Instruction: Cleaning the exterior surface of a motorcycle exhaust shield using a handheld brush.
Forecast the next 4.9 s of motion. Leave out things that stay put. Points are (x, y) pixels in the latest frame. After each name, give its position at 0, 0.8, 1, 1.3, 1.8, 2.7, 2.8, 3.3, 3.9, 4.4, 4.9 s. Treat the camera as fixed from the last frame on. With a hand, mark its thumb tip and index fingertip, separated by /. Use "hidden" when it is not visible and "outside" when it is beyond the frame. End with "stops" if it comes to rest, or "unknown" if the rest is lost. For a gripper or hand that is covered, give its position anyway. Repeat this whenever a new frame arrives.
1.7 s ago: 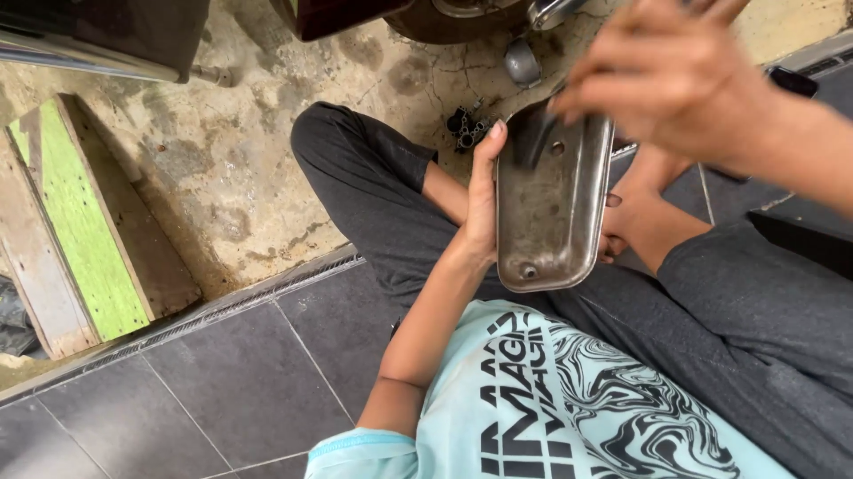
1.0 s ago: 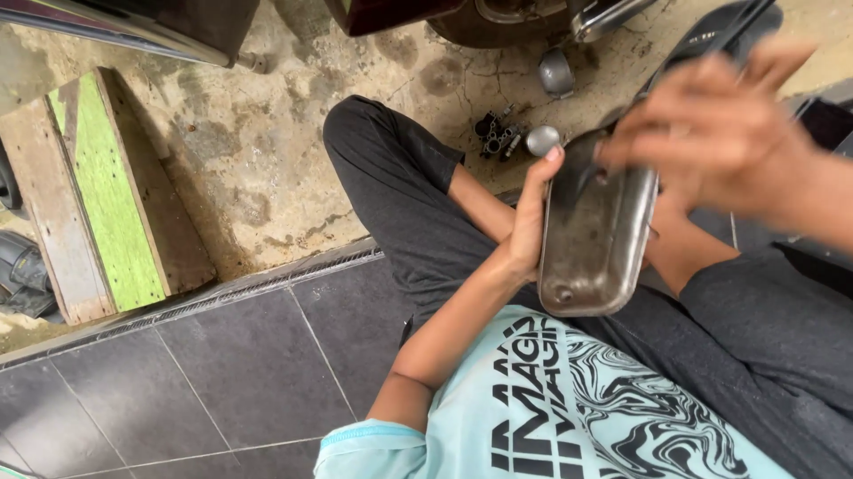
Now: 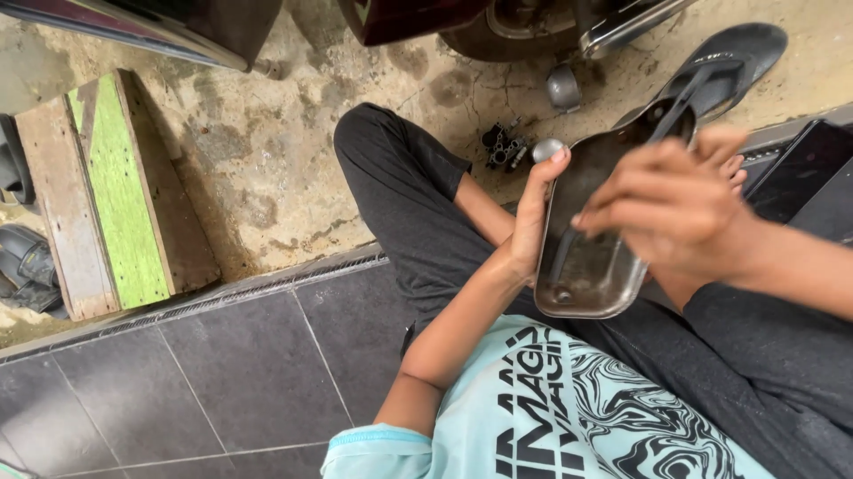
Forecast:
metal exhaust shield: (600, 213) (600, 217) (598, 209) (605, 213) (582, 205) (605, 215) (586, 200) (589, 208) (565, 208) (579, 220) (560, 215)
dark gray toothbrush: (586, 221) (590, 206) (579, 230) (601, 177) (578, 210) (599, 196) (574, 231) (595, 165) (575, 227) (585, 160) (575, 207)
left hand: (556, 163)/(603, 196) (561, 168)/(606, 162) (555, 170)/(600, 205) (549, 167)/(601, 164) (543, 169)/(596, 181) (548, 175)/(605, 168) (529, 165)/(589, 166) (543, 171)/(587, 151) (522, 160)/(578, 175) (540, 152)/(598, 171) (517, 156)/(581, 174)
right hand: (614, 193)/(599, 212) (620, 191)/(598, 203) (608, 209)/(593, 216) (609, 161)/(601, 168) (594, 196)/(574, 210) (619, 169)/(617, 186) (600, 215)/(587, 217) (601, 169)/(589, 182) (575, 220)/(576, 237) (597, 157)/(603, 179) (569, 205)/(568, 226)

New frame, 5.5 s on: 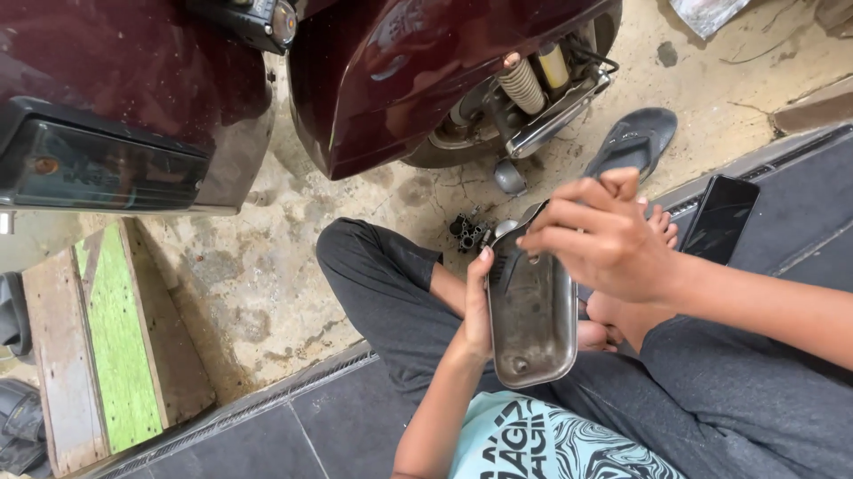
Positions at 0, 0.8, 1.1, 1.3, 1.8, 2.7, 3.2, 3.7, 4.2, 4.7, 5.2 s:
metal exhaust shield: (533, 295) (524, 276) (537, 283) (519, 278) (537, 291) (532, 285) (541, 287) (534, 284) (528, 279) (536, 286) (531, 274)
dark gray toothbrush: (521, 247) (520, 274) (527, 238) (522, 276) (526, 249) (537, 292) (536, 239) (529, 289) (525, 261) (530, 248) (528, 305)
left hand: (485, 234)/(559, 251) (483, 225)/(542, 234) (478, 227)/(534, 234) (476, 231)/(535, 236) (483, 239)/(552, 250) (493, 239)/(547, 248) (504, 250)/(567, 246) (498, 253)/(552, 249) (477, 236)/(541, 241) (485, 232)/(550, 245) (491, 249)/(533, 254)
right hand: (529, 233)/(534, 252) (522, 259)/(539, 274) (524, 228)/(539, 235) (526, 260)/(533, 273) (529, 241)/(537, 256) (539, 281)/(531, 306) (538, 235)/(534, 240) (537, 277)/(526, 281) (530, 249)/(544, 264) (530, 242)/(542, 251) (544, 287)/(531, 298)

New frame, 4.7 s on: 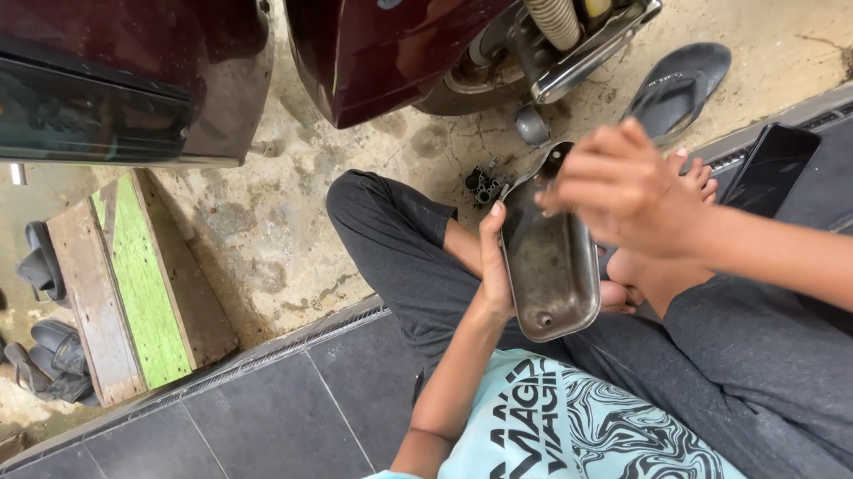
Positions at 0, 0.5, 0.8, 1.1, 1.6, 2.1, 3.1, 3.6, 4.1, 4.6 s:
metal exhaust shield: (549, 245) (543, 232) (535, 223) (559, 252) (542, 244) (563, 264) (554, 254) (556, 254) (541, 246) (549, 258)
dark gray toothbrush: (542, 202) (539, 264) (534, 234) (545, 205) (550, 257) (547, 208) (541, 241) (543, 226) (541, 260) (538, 223)
left hand: (495, 187)/(566, 201) (501, 204)/(547, 211) (484, 199)/(540, 192) (506, 213)/(566, 189) (491, 223)/(547, 203) (510, 222)/(570, 200) (502, 204)/(569, 207) (491, 203)/(555, 200) (492, 209)/(557, 204) (510, 212)/(580, 211)
right hand: (543, 196)/(556, 206) (557, 246)/(542, 257) (550, 227)/(536, 230) (552, 187)/(547, 199) (557, 247)/(532, 258) (559, 207)/(554, 218) (547, 215)/(557, 236) (551, 213)/(564, 230) (536, 240)/(559, 254) (539, 218)/(556, 228)

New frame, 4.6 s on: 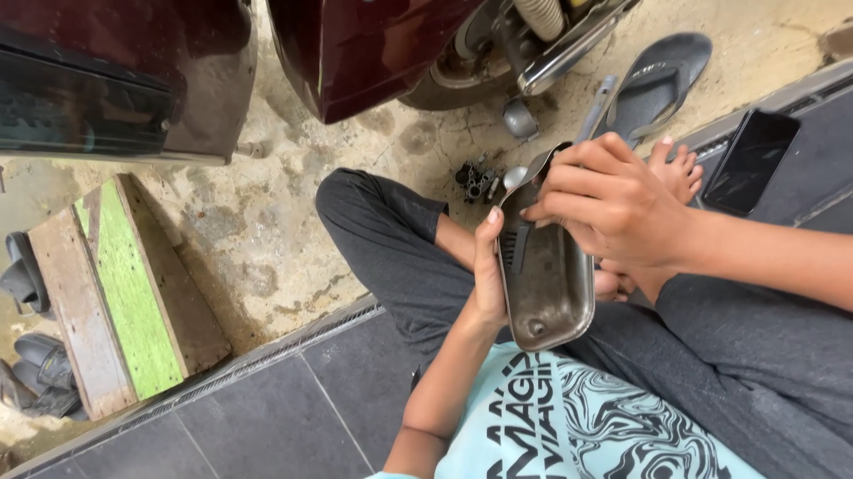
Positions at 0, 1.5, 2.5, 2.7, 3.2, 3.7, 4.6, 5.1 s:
metal exhaust shield: (544, 253) (553, 255) (547, 257) (537, 243) (560, 251) (538, 235) (546, 243) (556, 245)
dark gray toothbrush: (532, 217) (536, 229) (532, 211) (535, 263) (544, 192) (534, 244) (535, 198) (543, 226)
left hand: (504, 207)/(573, 205) (505, 214)/(578, 213) (503, 212)/(569, 193) (495, 197)/(552, 202) (503, 208)/(578, 195) (484, 197)/(548, 183) (495, 203)/(560, 190) (509, 201)/(564, 200)
right hand: (533, 212)/(550, 221) (555, 219)/(533, 222) (539, 206)/(530, 207) (536, 255)/(548, 261) (552, 183)/(547, 192) (535, 225)/(548, 237) (538, 190)/(552, 207) (547, 208)/(561, 225)

